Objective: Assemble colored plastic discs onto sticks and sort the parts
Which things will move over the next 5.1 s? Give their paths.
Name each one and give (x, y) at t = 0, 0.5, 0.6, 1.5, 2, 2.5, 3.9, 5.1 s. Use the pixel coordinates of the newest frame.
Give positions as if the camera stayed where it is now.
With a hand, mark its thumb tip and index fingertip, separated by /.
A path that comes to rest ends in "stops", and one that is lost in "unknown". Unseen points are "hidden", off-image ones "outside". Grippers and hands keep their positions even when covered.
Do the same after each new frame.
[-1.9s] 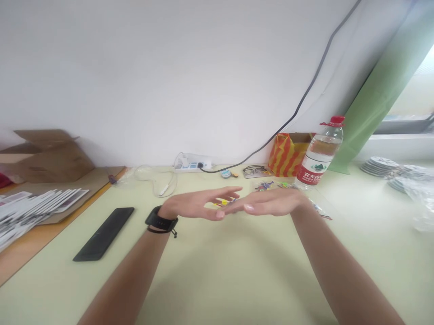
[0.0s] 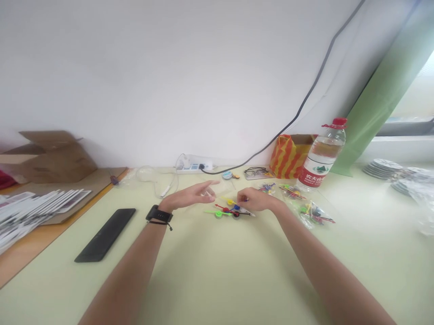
clear plastic bag: (212, 197) (212, 196) (212, 196) (212, 198) (211, 205) (223, 236) (227, 237) (236, 200)
yellow disc stick: (231, 202) (231, 202) (231, 202) (244, 168) (228, 195) (234, 202) (236, 210) (237, 193)
left hand: (216, 199)/(222, 182) (216, 201)/(221, 183) (216, 201)/(221, 183) (215, 197)/(223, 185) (224, 200)/(235, 190) (228, 211)/(234, 202) (232, 213)/(232, 216) (235, 184)/(243, 196)
right hand: (241, 206)/(241, 207) (240, 202)/(244, 206) (240, 204)/(242, 205) (255, 171)/(254, 170) (242, 189)/(238, 193) (243, 197)/(239, 200) (244, 201)/(239, 201) (243, 178)/(241, 180)

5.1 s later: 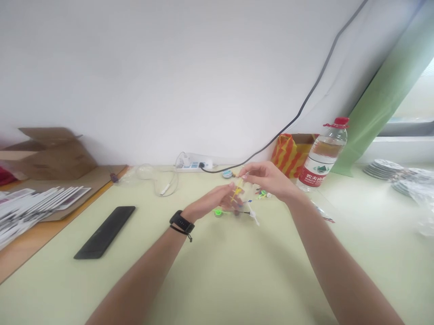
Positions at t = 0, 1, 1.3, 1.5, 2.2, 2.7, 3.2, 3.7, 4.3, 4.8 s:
clear plastic bag: (235, 199) (247, 192) (247, 188) (245, 188) (239, 179) (239, 162) (255, 181) (238, 188) (234, 218) (229, 219)
yellow disc stick: (237, 191) (245, 191) (245, 190) (244, 194) (233, 193) (231, 176) (255, 193) (238, 199) (234, 225) (232, 225)
blue disc stick: (240, 204) (240, 204) (240, 204) (240, 204) (240, 204) (240, 204) (240, 204) hidden hidden (254, 176)
left hand: (235, 183)/(242, 194) (240, 180)/(243, 185) (234, 176)/(239, 175) (232, 174)/(237, 172) (227, 172)/(236, 171) (218, 168)/(224, 165) (220, 169)/(224, 168) (244, 203)/(245, 193) (241, 232)/(240, 222) (240, 233)/(239, 221)
right hand: (242, 177)/(241, 179) (252, 177)/(251, 179) (253, 166)/(253, 177) (251, 171)/(252, 178) (246, 166)/(247, 170) (253, 160)/(253, 164) (256, 166)/(254, 168) (245, 169)/(242, 158) (243, 206)/(241, 206) (253, 173)/(255, 173)

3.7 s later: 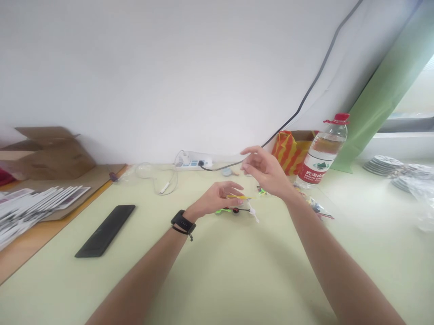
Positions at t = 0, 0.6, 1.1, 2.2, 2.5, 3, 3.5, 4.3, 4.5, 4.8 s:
clear plastic bag: (237, 185) (234, 215) (229, 217) stops
yellow disc stick: (237, 197) (234, 222) (232, 222) (234, 222) stops
blue disc stick: hidden hidden (254, 174) (232, 189) (231, 196) (232, 209) (225, 210) (227, 215) (232, 212) (231, 214)
left hand: (244, 201)/(245, 191) (241, 229)/(240, 220) (240, 231)/(239, 218) (242, 236)/(240, 218) (241, 232)/(241, 217) (240, 229)/(240, 219) (240, 226)/(238, 218) (239, 225)/(237, 224) (238, 223)/(238, 223) (238, 225)/(240, 220)
right hand: (245, 167)/(241, 156) (243, 204)/(241, 204) (253, 171)/(255, 171) (240, 187)/(235, 190) (239, 186)/(233, 189) (240, 197)/(239, 200) (235, 196)/(231, 201) (236, 198)/(232, 202) (237, 184)/(240, 195) (244, 207)/(238, 204)

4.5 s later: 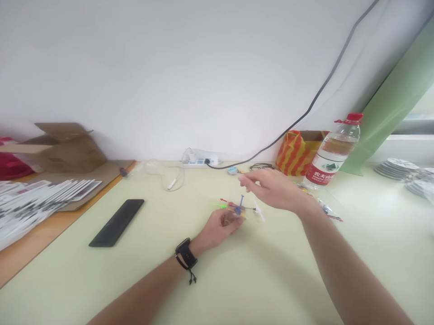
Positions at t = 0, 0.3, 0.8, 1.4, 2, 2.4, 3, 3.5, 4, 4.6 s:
blue disc stick: (238, 209) (238, 211) (239, 214) (235, 213) (240, 217) (241, 211) (233, 215) (235, 218) stops
white disc stick: (258, 210) (258, 210) (258, 210) (258, 210) (258, 210) (258, 210) (258, 210) (259, 211) (267, 186) (255, 176)
left hand: (245, 220)/(244, 220) (245, 222)/(246, 217) (244, 225)/(246, 221) (245, 225)/(247, 219) (248, 231)/(248, 214) (248, 230)/(248, 212) (245, 224)/(242, 204) (246, 227)/(246, 210) stops
right hand: (245, 182)/(247, 193) (252, 205)/(245, 201) (260, 216)/(248, 208) (251, 216)/(243, 214) (257, 207)/(257, 209) (256, 190)/(255, 195) (247, 196)/(245, 199) (266, 212)/(258, 212) (269, 193)/(264, 188) (260, 180)/(253, 175)

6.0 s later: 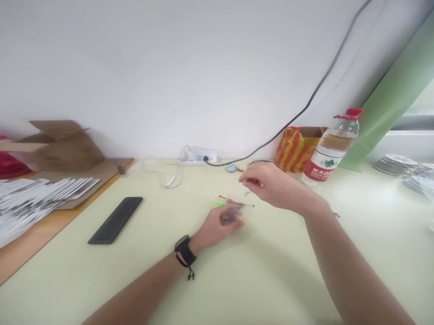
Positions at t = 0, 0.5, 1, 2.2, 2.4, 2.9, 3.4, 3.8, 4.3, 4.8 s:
white disc stick: (246, 191) (242, 203) (239, 216) (242, 219) (242, 217) (240, 217) (241, 218) stops
red disc stick: (229, 200) (229, 200) (229, 200) (233, 197) (239, 186) (260, 165) (260, 193) (261, 210) (249, 218) (247, 215)
black disc stick: (241, 205) hidden hidden (244, 199) (250, 188) (271, 163) (271, 185) (270, 191) (262, 188) (238, 209)
left hand: (244, 224)/(244, 210) (244, 223)/(244, 211) (246, 225)/(245, 210) (247, 224)/(246, 215) (247, 230)/(245, 212) (246, 227)/(244, 210) (247, 229)/(245, 214) (246, 231)/(245, 217) (248, 235)/(249, 214) (247, 229)/(244, 207)
right hand: (251, 182)/(253, 194) (249, 189)/(253, 201) (243, 192)/(234, 198) (245, 200)/(245, 202) (248, 187)/(252, 191) (279, 157)/(282, 166) (264, 182)/(277, 189) (264, 198)/(274, 207) (258, 190)/(263, 195) (251, 187)/(248, 197)

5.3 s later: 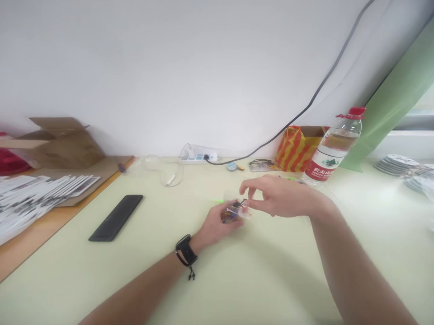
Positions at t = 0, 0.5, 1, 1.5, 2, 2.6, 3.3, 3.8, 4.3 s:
clear plastic bag: (233, 211) (233, 213) (233, 211) (233, 214) (234, 215) (241, 226) (238, 217) (235, 216) (234, 215)
white disc stick: (241, 213) (242, 214) (242, 213) hidden hidden hidden (244, 222) (243, 220) hidden
red disc stick: (245, 209) (247, 212) (246, 211) (245, 213) (249, 219) (254, 228) (247, 217) (246, 214) (245, 214)
black disc stick: (236, 205) (243, 195) (237, 199) (235, 213) (237, 215) (244, 225) (239, 216) stops
green disc stick: (222, 201) (222, 201) (222, 201) (222, 201) (222, 201) (223, 203) (265, 155) (247, 183) (245, 206)
left hand: (246, 223)/(245, 206) (246, 225)/(246, 208) (246, 225)/(245, 209) (246, 225)/(244, 211) (247, 226)/(247, 214) (251, 238)/(253, 221) (247, 231)/(246, 210) (247, 227)/(243, 209) (244, 225)/(243, 207)
right hand: (249, 204)/(248, 202) (251, 197)/(253, 200) (249, 186)/(244, 190) (248, 197)/(247, 202) (243, 212)/(248, 217) (227, 206)/(221, 203) (268, 152)/(266, 150) (249, 179)/(250, 183) (251, 197)/(252, 208)

